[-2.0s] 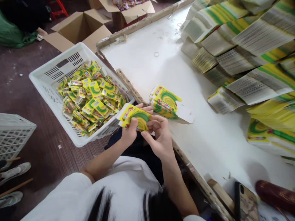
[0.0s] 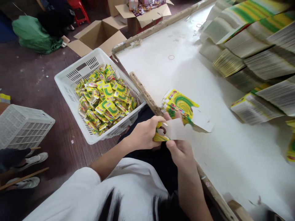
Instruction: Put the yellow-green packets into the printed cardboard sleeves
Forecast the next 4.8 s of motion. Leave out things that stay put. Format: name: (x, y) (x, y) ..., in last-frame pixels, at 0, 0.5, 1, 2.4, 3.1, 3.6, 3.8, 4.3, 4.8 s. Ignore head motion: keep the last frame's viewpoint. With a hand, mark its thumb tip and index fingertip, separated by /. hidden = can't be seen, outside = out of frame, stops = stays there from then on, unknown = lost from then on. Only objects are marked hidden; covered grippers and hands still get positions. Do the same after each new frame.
yellow-green printed cardboard sleeve: (168, 130) (154, 119) (153, 118) (103, 109) hidden hidden hidden hidden hidden
yellow-green printed cardboard sleeve: (183, 104) (183, 104) (183, 104) (190, 101) (136, 120) (152, 124) (157, 124) (168, 137) (159, 124)
left hand: (165, 143)/(167, 124) (152, 119)/(142, 102) (133, 105)/(141, 106) (89, 103)/(78, 101) (131, 113)/(139, 110) (146, 118)/(146, 115) (157, 144)/(147, 105) (164, 144)/(170, 129) (161, 134)/(151, 108)
right hand: (162, 136)/(168, 113) (158, 132)/(164, 116) (156, 130)/(156, 116) (187, 113)/(208, 110) (141, 141)/(146, 131) (161, 132)/(161, 129) (165, 133)/(156, 129) (161, 130)/(161, 114) (167, 131)/(170, 116)

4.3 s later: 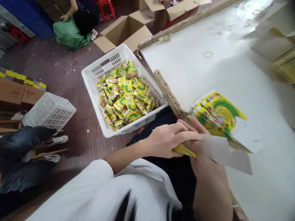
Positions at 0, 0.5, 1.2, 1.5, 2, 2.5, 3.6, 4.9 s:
yellow-green printed cardboard sleeve: (196, 147) (189, 130) (164, 124) (120, 104) (120, 104) (120, 104) (120, 104) hidden
yellow-green printed cardboard sleeve: (226, 109) (226, 109) (226, 109) (226, 108) (187, 121) (164, 120) (200, 149) (138, 110)
left hand: (189, 154)/(199, 138) (190, 142)/(181, 111) (152, 104)/(156, 105) (138, 99)/(123, 84) (184, 124)/(183, 111) (167, 111)/(172, 111) (190, 154)/(203, 135) (144, 103)/(139, 98)
right hand: (189, 137)/(190, 119) (197, 140)/(205, 124) (171, 139)/(185, 121) (227, 126)/(244, 117) (199, 134)/(212, 134) (162, 142)/(174, 130) (195, 141)/(195, 120) (187, 136)/(204, 119)

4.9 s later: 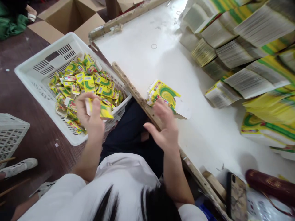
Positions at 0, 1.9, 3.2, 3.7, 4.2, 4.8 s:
yellow-green printed cardboard sleeve: (99, 109) (79, 99) (79, 99) (79, 99) hidden hidden
yellow-green printed cardboard sleeve: (166, 93) (147, 115) (132, 117) (129, 117) (82, 95) (82, 95)
yellow-green printed cardboard sleeve: hidden (166, 95) (166, 95) (166, 95) (168, 93) (126, 116)
left hand: (100, 101)/(92, 96) (138, 131)/(124, 97) (127, 114)/(122, 101) (108, 105)/(116, 104) (120, 105)/(113, 97) (123, 113)/(131, 108)
right hand: (145, 122)/(154, 104) (156, 124)/(148, 123) (142, 128)/(142, 112) (132, 128)/(135, 114) (168, 104)/(175, 98) (129, 136)/(137, 118)

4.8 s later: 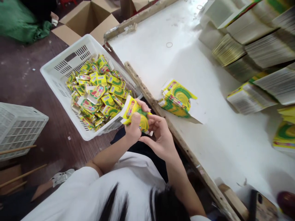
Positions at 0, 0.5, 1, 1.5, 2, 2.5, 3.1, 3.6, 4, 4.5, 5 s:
yellow-green printed cardboard sleeve: (136, 115) (150, 114) (166, 124) (154, 128) (140, 117) (110, 101) hidden hidden hidden hidden hidden
yellow-green printed cardboard sleeve: (181, 95) (181, 95) (181, 95) (181, 95) (181, 95) (181, 95) (192, 92) (137, 114) (162, 112) (166, 128) (155, 122)
left hand: (134, 112)/(142, 107) (141, 113)/(136, 101) (157, 134)/(162, 116) (159, 131)/(157, 106) (120, 101)/(125, 94) (111, 95)/(99, 89) (152, 119)/(150, 106) (133, 109)/(141, 106) (141, 116)/(131, 95) (158, 137)/(165, 119) (160, 128)/(147, 101)
right hand: (138, 136)/(147, 118) (161, 124)/(160, 122) (164, 126)/(184, 105) (155, 129)/(153, 112) (145, 135)/(144, 121) (169, 114)/(183, 100) (181, 110)/(204, 104) (141, 131)/(147, 119) (171, 122)/(168, 118) (162, 128)/(165, 107) (161, 125)/(166, 108)

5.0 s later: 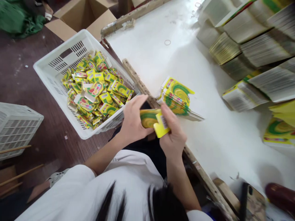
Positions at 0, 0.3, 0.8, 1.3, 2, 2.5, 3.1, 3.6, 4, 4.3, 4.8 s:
yellow-green printed cardboard sleeve: (154, 120) (142, 114) (138, 115) (137, 114) (113, 100) (96, 90) stops
yellow-green printed cardboard sleeve: (178, 90) (178, 90) (178, 90) (178, 90) (178, 90) (182, 89) (132, 111) (148, 113) (160, 119) (160, 127) (148, 122)
left hand: (159, 126)/(147, 98) (129, 103)/(132, 91) (118, 95)/(131, 98) unknown
right hand: (160, 122)/(166, 106) (147, 127)/(154, 109) (139, 131)/(141, 122) (140, 131)/(137, 118) (180, 103)/(199, 90) (184, 102)/(196, 94) (134, 134)/(143, 117) (160, 121)/(155, 116) (159, 127)/(191, 106) (156, 122)/(153, 104) (152, 124)/(146, 111)

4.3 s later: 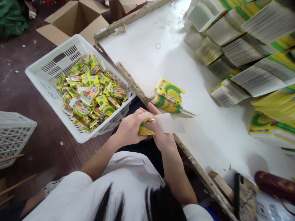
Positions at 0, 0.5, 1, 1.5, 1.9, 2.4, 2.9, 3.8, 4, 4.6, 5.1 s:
yellow-green printed cardboard sleeve: (154, 125) (143, 121) (132, 117) (97, 102) (92, 117) stops
yellow-green printed cardboard sleeve: (171, 91) (171, 91) (171, 91) (171, 91) (177, 89) (128, 112) (145, 113) (152, 123) (147, 120) (139, 117) (106, 103)
left hand: (150, 132)/(155, 118) (148, 124)/(143, 101) (114, 101)/(125, 99) (113, 100)/(83, 84) (140, 114)/(133, 101) (123, 104)/(132, 105) (136, 111)/(134, 106) (149, 131)/(152, 116) (151, 124)/(143, 100) (126, 102)/(126, 100) (109, 98)/(94, 85)
right hand: (150, 121)/(147, 104) (147, 123)/(140, 110) (138, 131)/(136, 120) (170, 105)/(181, 93) (174, 104)/(187, 96) (130, 134)/(138, 115) (151, 120)/(149, 117) (149, 129)/(153, 105) (153, 122)/(151, 108) (142, 127)/(140, 119) (175, 102)/(180, 94)

